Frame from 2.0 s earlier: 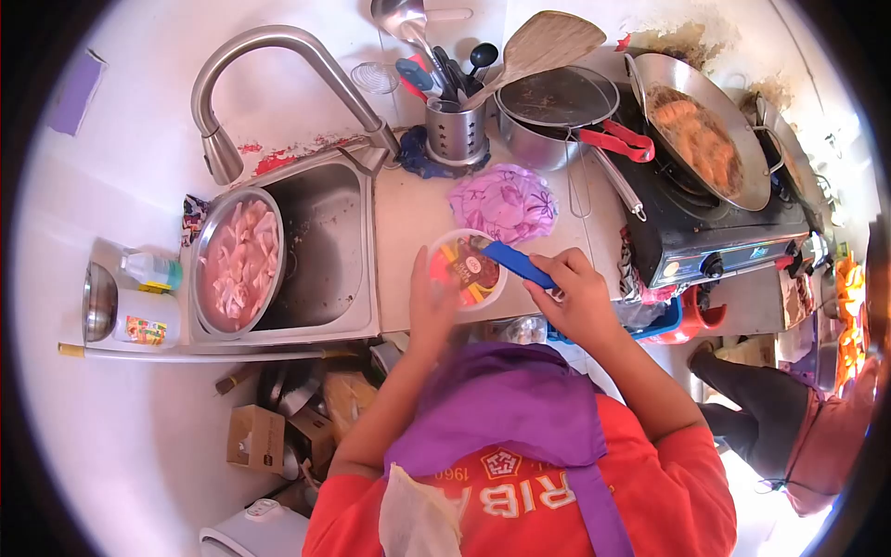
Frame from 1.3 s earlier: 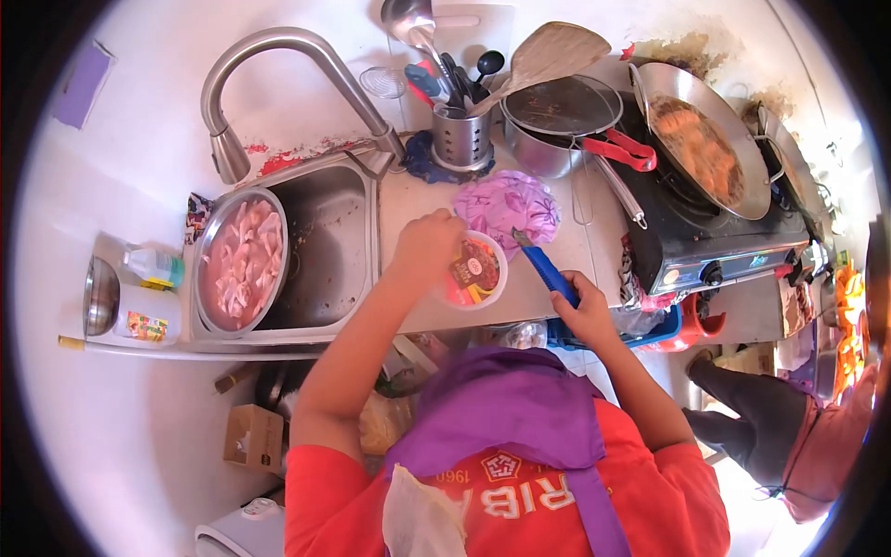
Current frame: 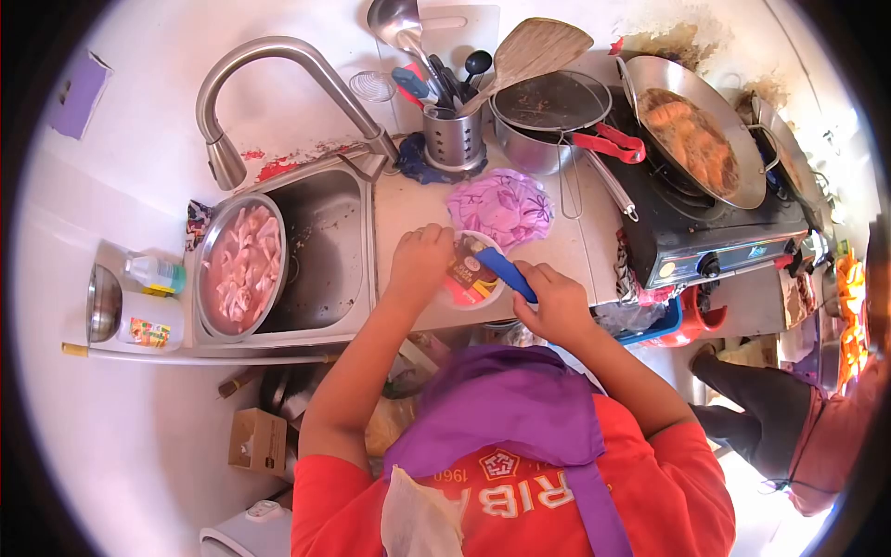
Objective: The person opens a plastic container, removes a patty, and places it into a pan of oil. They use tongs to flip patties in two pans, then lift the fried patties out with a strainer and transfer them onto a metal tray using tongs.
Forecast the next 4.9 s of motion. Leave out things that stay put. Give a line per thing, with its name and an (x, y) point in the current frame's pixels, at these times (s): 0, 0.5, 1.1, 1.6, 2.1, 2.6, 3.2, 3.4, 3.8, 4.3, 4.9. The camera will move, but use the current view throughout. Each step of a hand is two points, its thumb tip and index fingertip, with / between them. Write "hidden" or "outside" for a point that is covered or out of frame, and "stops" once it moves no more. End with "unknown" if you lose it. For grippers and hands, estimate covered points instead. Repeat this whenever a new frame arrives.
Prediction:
blue utility knife: (504, 272) (490, 265) (529, 245) (549, 229) stops
round translucent plastic tub: (468, 273) (470, 270) (471, 267) (477, 273) (473, 277) (475, 282) (494, 288) stops
round lid with red label: (468, 270) (470, 268) (473, 265) (482, 271) (476, 275) (477, 280) (503, 291) stops
red-handled metal tongs: (588, 139) (588, 139) (588, 139) (588, 139) (588, 139) (588, 139) (647, 146) (674, 151) (744, 170) (762, 151) (760, 148)
left hand: (449, 249)/(448, 239) (451, 243)/(449, 236) (456, 240)/(460, 225) (471, 237)/(470, 230) (448, 235)/(446, 231) (434, 250)/(430, 241) (446, 244)/(447, 244) (439, 237)/(439, 240) stops
right hand: (521, 296)/(521, 265) (499, 293)/(509, 259) (540, 270)/(546, 245) (517, 257)/(529, 225) (505, 270)/(509, 242) (514, 279)/(511, 251) (600, 158)/(595, 153) (631, 150)/(635, 145) (787, 222)/(790, 200) (780, 184)/(789, 191) (780, 180)/(789, 186)

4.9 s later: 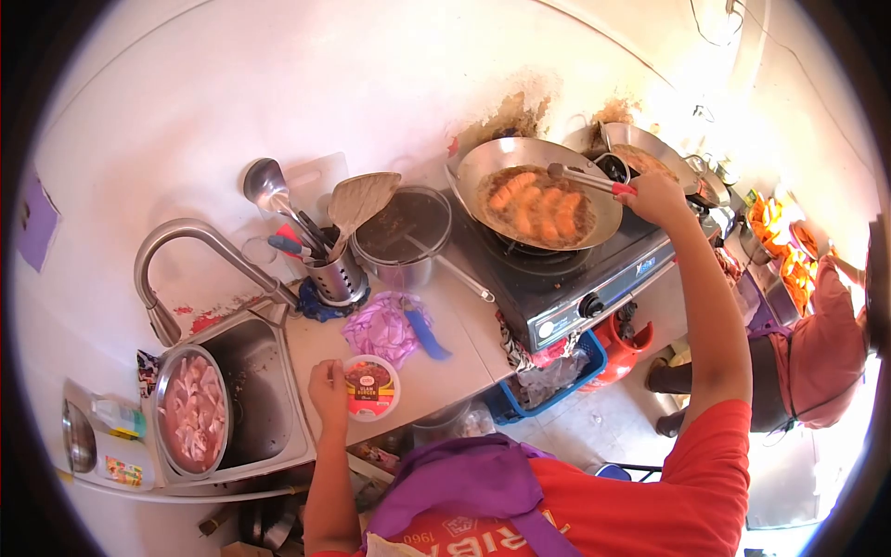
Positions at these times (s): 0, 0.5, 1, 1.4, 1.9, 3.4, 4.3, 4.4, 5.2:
red-handled metal tongs: (596, 181) (578, 179) (512, 228) (510, 211) (424, 254) stops
left hand: (337, 363)/(337, 365) (373, 336)/(376, 323) (379, 279)/(390, 270) (384, 274)/(396, 265) (397, 285)/(409, 278) (323, 375)/(329, 379) (383, 450)/(382, 448) (387, 452)/(388, 445) (368, 420)/(359, 400)
right hand: (623, 198)/(637, 198) (624, 207)/(627, 184) (568, 249)/(576, 226) (561, 253)/(564, 205) (456, 264)/(466, 258) (394, 385)/(390, 361) (372, 366)/(358, 352) (374, 393)/(353, 380) (420, 431)/(404, 429)

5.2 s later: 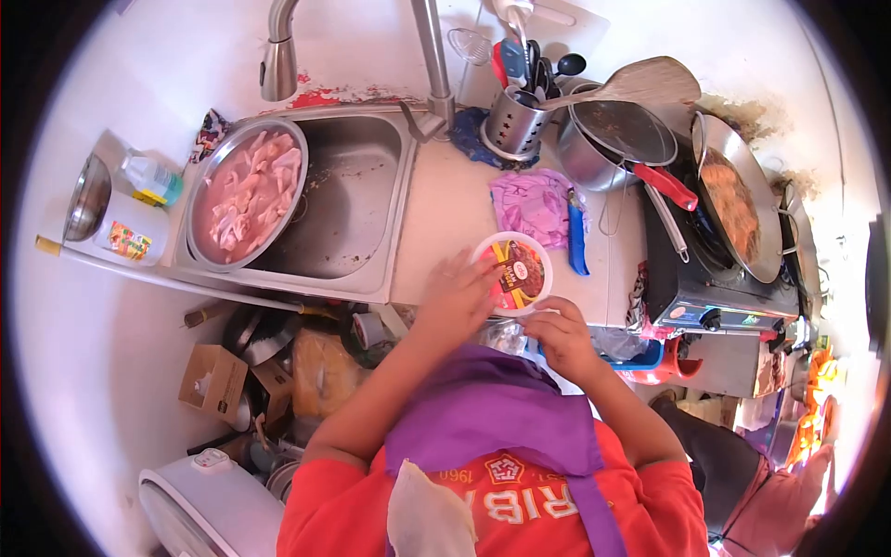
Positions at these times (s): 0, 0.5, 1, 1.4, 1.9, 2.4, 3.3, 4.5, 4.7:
round translucent plastic tub: (511, 276) (517, 269) (512, 269) (520, 269) (517, 278) (522, 286) (520, 288) (486, 237) (469, 255)
round lid with red label: (511, 273) (513, 267) (509, 268) (519, 268) (517, 277) (522, 287) (520, 289) (486, 235) (469, 254)
left hand: (491, 298)/(495, 271) (514, 297)/(514, 254) (518, 318)/(526, 265) (533, 306)/(526, 253) (535, 316)/(541, 254) (538, 326)/(543, 258) (529, 332)/(551, 270) (525, 317)/(511, 230) (514, 297)/(503, 231)
right hand: (539, 339)/(528, 330) (592, 286)/(581, 281) (568, 284)/(563, 282) (579, 266)/(572, 268) (560, 280)/(561, 287) (540, 307)/(537, 295) (526, 314)/(524, 313) (542, 274)/(543, 285) (573, 226)/(564, 239)

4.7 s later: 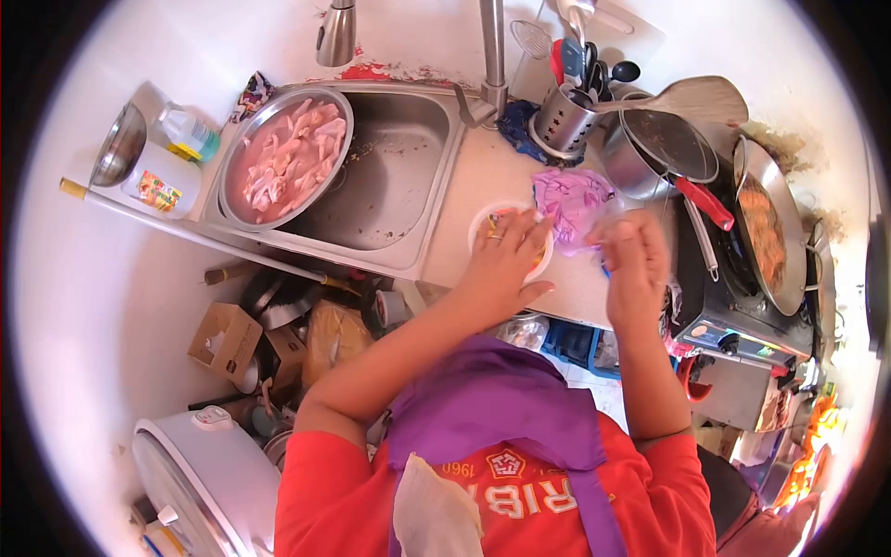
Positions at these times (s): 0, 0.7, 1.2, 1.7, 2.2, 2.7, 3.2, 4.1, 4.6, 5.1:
round lid with red label: (510, 241) (506, 245) (506, 245) (506, 245) (506, 245) (504, 246) (546, 234) (563, 217) stops
translucent patty liner sheet: hidden hidden hidden hidden hidden hidden (500, 249) (507, 256) (511, 260) (515, 265)
left hand: (548, 290)/(547, 223) (409, 286)/(410, 250) (365, 317)/(363, 314) (377, 300)/(365, 296) (449, 299)/(381, 266) (514, 286)/(455, 221) (512, 283)/(475, 225) (486, 274)/(505, 263) (499, 250)/(505, 245) (484, 237)/(485, 221)
right hand: (621, 226)/(610, 237) (417, 307)/(403, 266) (448, 356)/(434, 330) (473, 332)/(462, 305) (514, 289)/(511, 273) (512, 292)/(505, 272) (539, 252)/(544, 237) (537, 276)/(526, 259) (531, 285)/(531, 265) (536, 272)/(539, 251)

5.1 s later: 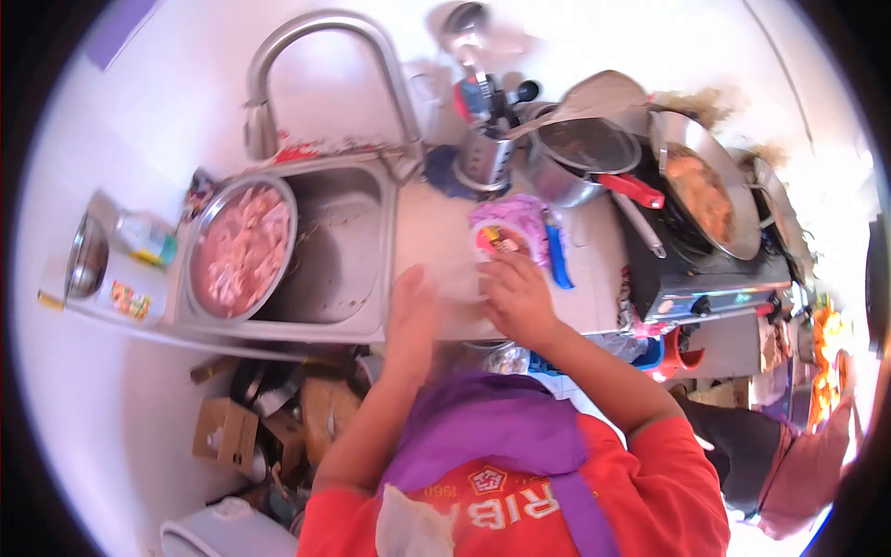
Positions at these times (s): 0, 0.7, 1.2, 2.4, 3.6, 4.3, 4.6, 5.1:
round translucent plastic tub: (457, 285) (457, 285) (457, 285) (457, 285) (457, 285) (468, 298) (469, 296) (482, 295)
round lid with red label: (501, 242) (501, 242) (501, 242) (501, 242) (504, 249) (470, 294) (471, 294) (485, 293)
round beige patty: (457, 285) (481, 302) (516, 307) (735, 228) (735, 237) stops
translucent patty liner sheet: (469, 304) (476, 310) (502, 316) (499, 308) (403, 320) (426, 373) (388, 366) (386, 370)
left hand: (431, 288)/(429, 273) (443, 292)/(474, 279) (489, 298)/(519, 284) (495, 301)/(511, 286) (404, 321)/(400, 298) (412, 374)/(408, 362) (382, 385)/(385, 381) (367, 368)/(363, 367)
right hand: (487, 305)/(484, 286) (510, 303)/(517, 274) (556, 306)/(544, 289) (749, 219)/(750, 217) (529, 284)/(528, 265) (474, 336)/(474, 319) (470, 336)/(471, 324) (486, 291)/(497, 284)

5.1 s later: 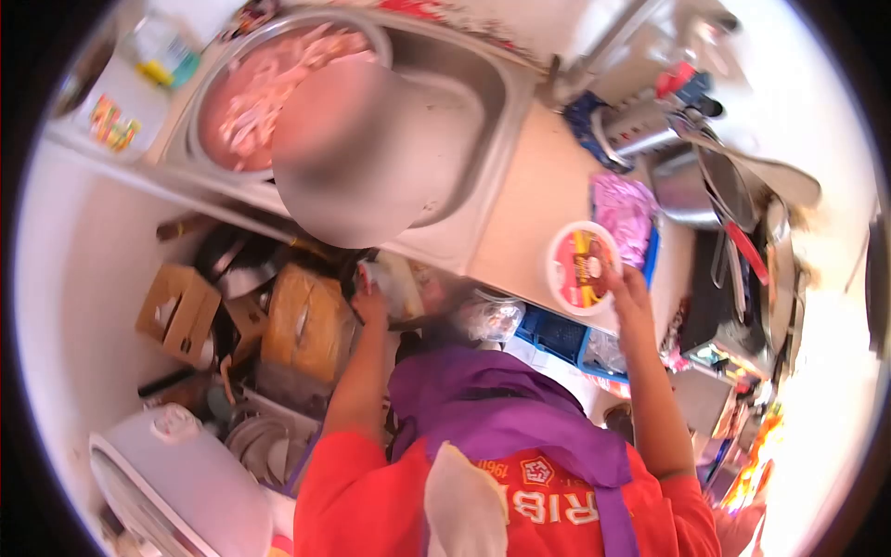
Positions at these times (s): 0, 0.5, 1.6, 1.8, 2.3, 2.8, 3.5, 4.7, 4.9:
round translucent plastic tub: (583, 269) (558, 331) (595, 336) (595, 334) (588, 346) stops
round lid with red label: (585, 267) (551, 327) (594, 336) (595, 333) (589, 345) stops
red-handled metal tongs: (737, 238) (737, 238) (737, 238) (737, 238) (737, 238) (737, 238) (816, 329) (804, 368) (797, 346)
wire mesh strainer: (727, 189) (727, 189) (727, 189) (727, 189) (727, 189) (727, 189) (751, 198) (777, 231) (777, 231)
left hand: (373, 280)/(366, 276) (564, 355)/(561, 342) (587, 379)/(581, 360) (568, 362)/(559, 347) (531, 370)/(516, 362) (710, 294)/(701, 288) (744, 250)/(745, 244) (737, 269)/(735, 256) (736, 268)/(732, 255)
right hand: (610, 274)/(609, 267) (613, 342)/(612, 319) (614, 346)/(612, 344) (612, 347)/(609, 346) (570, 409)/(559, 403) (778, 350)/(801, 334) (806, 372)/(813, 362) (796, 399)/(804, 389) (789, 378)/(788, 377)

